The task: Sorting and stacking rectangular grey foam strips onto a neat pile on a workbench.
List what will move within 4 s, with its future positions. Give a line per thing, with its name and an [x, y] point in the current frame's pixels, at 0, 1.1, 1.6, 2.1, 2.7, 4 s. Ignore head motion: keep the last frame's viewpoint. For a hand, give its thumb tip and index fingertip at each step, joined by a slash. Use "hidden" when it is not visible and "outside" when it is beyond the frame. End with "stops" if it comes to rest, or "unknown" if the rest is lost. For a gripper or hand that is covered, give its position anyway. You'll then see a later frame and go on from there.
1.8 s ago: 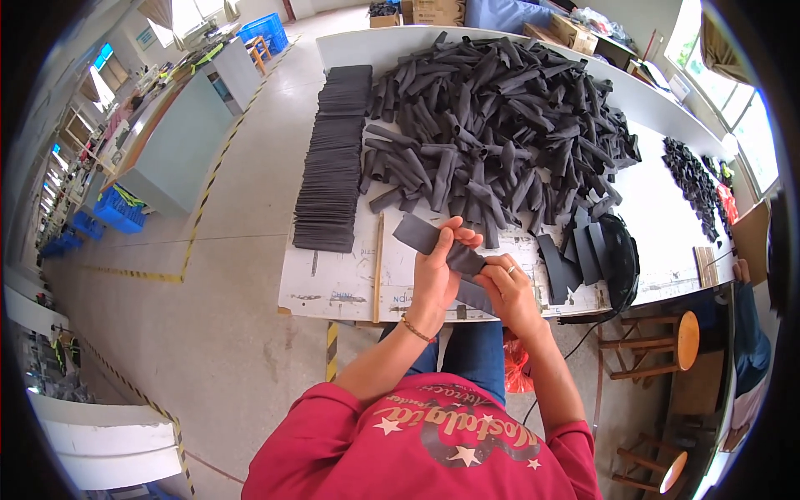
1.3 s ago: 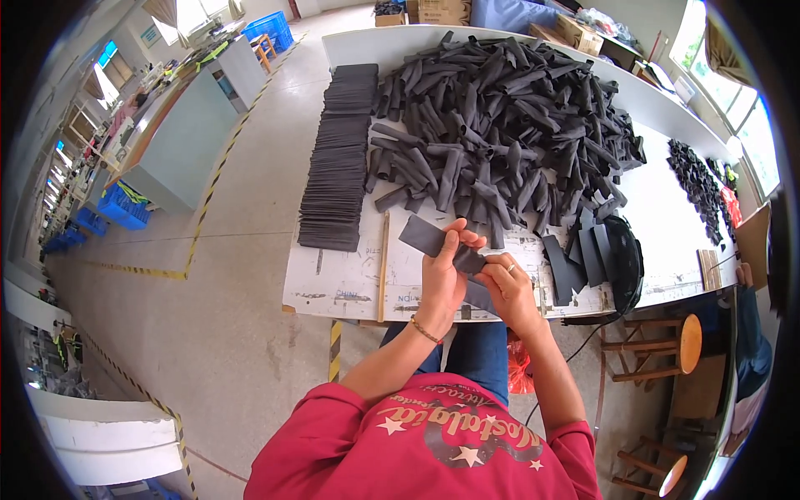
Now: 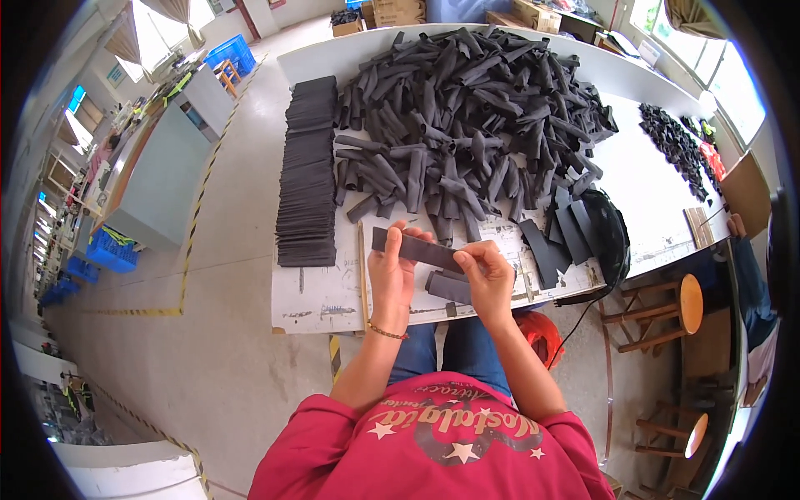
grey fabric sleeve strip: [420, 250] [485, 263] [477, 274] stops
grey fabric sleeve strip: [415, 179] [415, 179] [417, 168] [415, 186] [420, 226] [442, 236]
flat dark rectangular insert: [539, 252] [539, 252] [538, 239] [537, 249] [541, 249] [493, 263]
left hand: [396, 230]/[407, 221] [402, 216]/[405, 218] [418, 184]/[405, 182] [410, 191]/[403, 192] [419, 227]/[421, 221] [448, 231]/[441, 223]
right hand: [459, 253]/[462, 254] [516, 262]/[514, 267] [538, 260]/[548, 256] [535, 266]/[538, 261] [540, 264]/[543, 263] [491, 275]/[489, 261]

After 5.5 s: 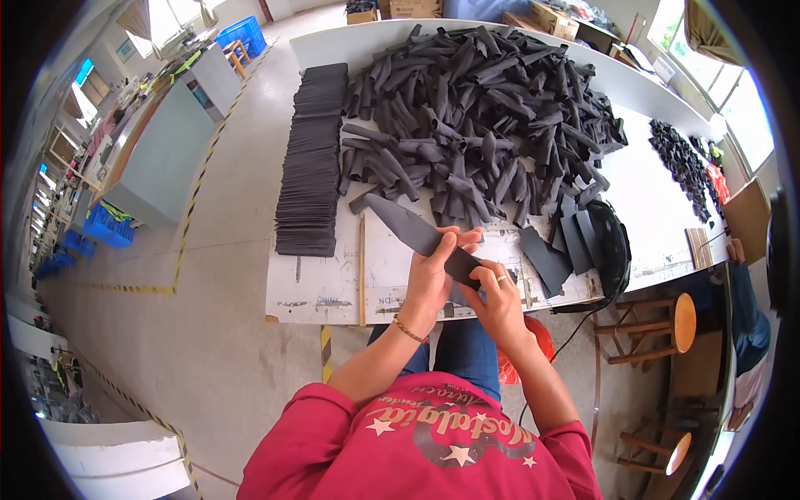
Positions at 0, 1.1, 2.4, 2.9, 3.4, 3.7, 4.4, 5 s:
grey fabric sleeve strip: [410, 229] [420, 244] [416, 236] [421, 239] [440, 241] [439, 243] [434, 256] [481, 274]
left hand: [450, 233]/[456, 230] [424, 228]/[441, 221] [425, 225]/[445, 220] [419, 223]/[439, 216] [404, 231]/[421, 234] [416, 239]/[419, 239] [397, 230]/[402, 232] [395, 212]/[399, 216]
right hand: [466, 288]/[477, 274] [465, 285]/[470, 279] [452, 266]/[457, 262] [464, 255]/[462, 258] [471, 273]/[475, 264] [485, 257]/[480, 254] [475, 260]/[472, 263] [513, 292]/[516, 290]

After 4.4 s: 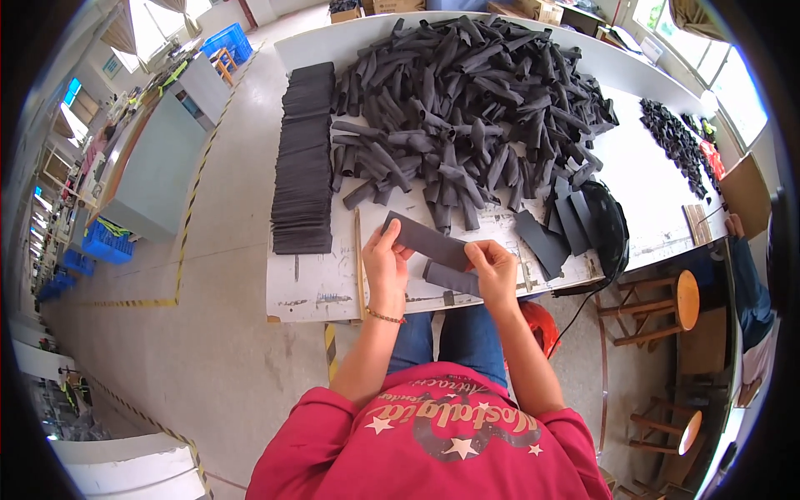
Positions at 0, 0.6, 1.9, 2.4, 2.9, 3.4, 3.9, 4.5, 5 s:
grey fabric sleeve strip: [429, 242] [478, 259] [458, 255] stops
grey fabric sleeve strip: [389, 166] [389, 166] [411, 204] [413, 215] [415, 223] [390, 227] [385, 229] [396, 231] [385, 225]
flat dark rectangular insert: hidden hidden [472, 254] [480, 250] [486, 252] [461, 257] [449, 256] [448, 259] [445, 250]
left hand: [391, 219]/[396, 221] [388, 203]/[393, 207] [415, 209]/[417, 210] [425, 216]/[429, 214] [443, 233]/[434, 219] [423, 221]/[437, 222] [422, 220]/[436, 225] [438, 224]/[451, 233] [395, 205]/[408, 197]
right hand: [471, 244]/[468, 248] [512, 275]/[514, 273] [468, 270]/[479, 238] [468, 259]/[468, 240] [462, 255]/[465, 232] [443, 266]/[451, 245] [442, 273]/[447, 259] [443, 268]/[446, 250] [460, 279]/[467, 257]

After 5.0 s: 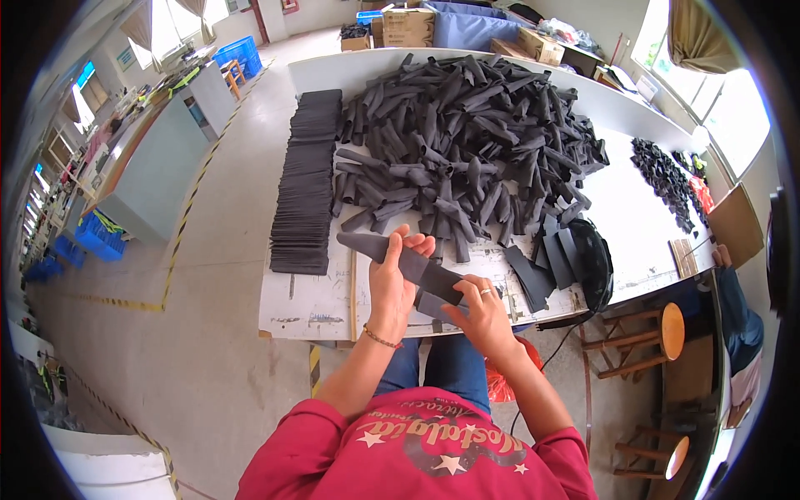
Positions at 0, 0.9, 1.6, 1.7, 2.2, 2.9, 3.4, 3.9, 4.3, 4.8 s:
grey fabric sleeve strip: [385, 252] [407, 260] [403, 262] [403, 263] [396, 258] [386, 257] [391, 259] [399, 257] [399, 257] [417, 252]
left hand: [395, 235]/[407, 228] [419, 248]/[438, 242] [421, 253]/[439, 248] [421, 253]/[439, 248] [409, 249]/[429, 241] [393, 245]/[414, 238] [399, 247]/[420, 239] [413, 247]/[433, 241] [412, 245]/[433, 240] [396, 245]/[412, 235]
right hand: [451, 308]/[458, 287] [452, 289]/[455, 284] [448, 289]/[450, 284] [449, 289]/[451, 285] [433, 286]/[437, 281] [461, 272]/[456, 278] [425, 288]/[438, 265] [431, 288]/[444, 266] [439, 281]/[445, 267] [456, 282]/[461, 274]

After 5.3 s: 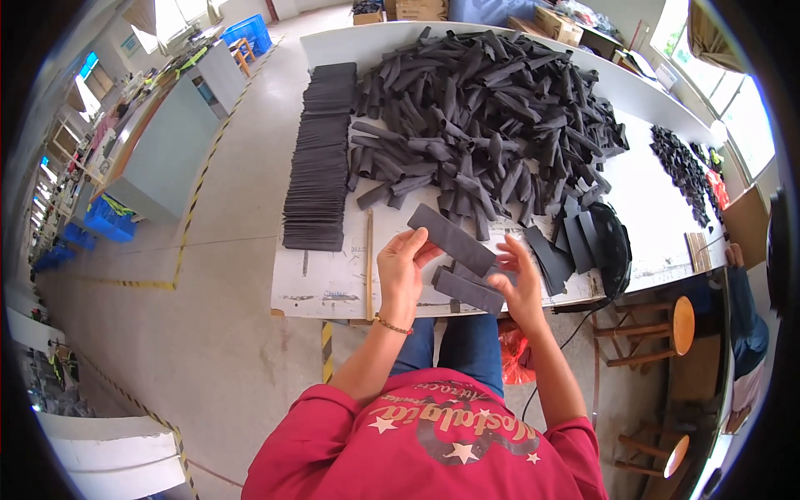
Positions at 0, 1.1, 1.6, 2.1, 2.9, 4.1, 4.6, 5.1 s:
grey fabric sleeve strip: [452, 240] [481, 266] [481, 266] [481, 266] [481, 266] [481, 266] hidden hidden
grey fabric sleeve strip: hidden hidden [378, 168] [393, 207] [418, 222] [431, 229] [407, 223] [409, 228]
flat dark rectangular insert: hidden [539, 248] [543, 251] [542, 254] [490, 266] [502, 267] [468, 261] [462, 259]
left hand: [421, 230]/[420, 233] [362, 164]/[363, 174] [373, 172]/[373, 176] [391, 206]/[390, 205] [427, 215]/[430, 215] [441, 225]/[444, 225] [450, 228]/[459, 223] [446, 230]/[457, 225]
right hand: [485, 274]/[497, 245] [550, 268]/[551, 267] [538, 265]/[545, 256] [540, 268]/[544, 257] [480, 280]/[498, 264] [480, 267]/[483, 255] [459, 274]/[470, 247] [459, 271]/[464, 254]

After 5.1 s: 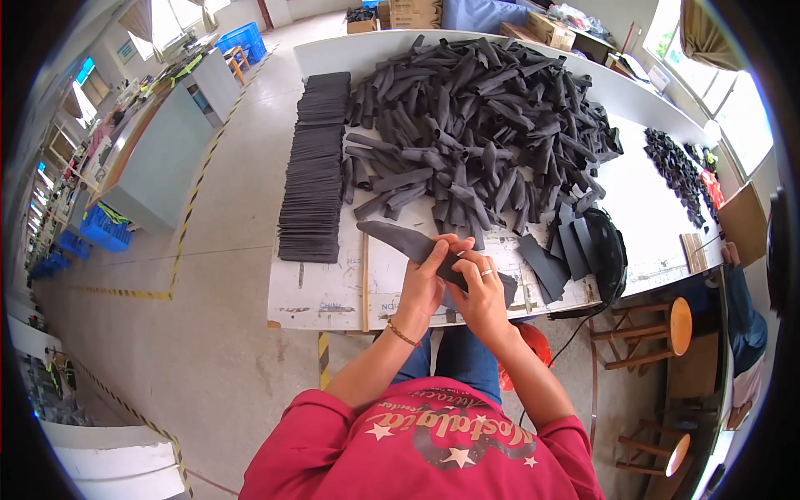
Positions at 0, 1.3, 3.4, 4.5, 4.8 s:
grey fabric sleeve strip: [405, 241] [402, 245] [420, 256] [417, 252] [409, 251]
left hand: [442, 242]/[453, 238] [432, 241]/[446, 237] [403, 226]/[417, 225] [388, 225]/[405, 214] [379, 223]/[396, 213]
right hand: [455, 283]/[459, 266] [452, 281]/[457, 273] [461, 290]/[464, 285] [451, 271]/[457, 274] [457, 261]/[456, 266]

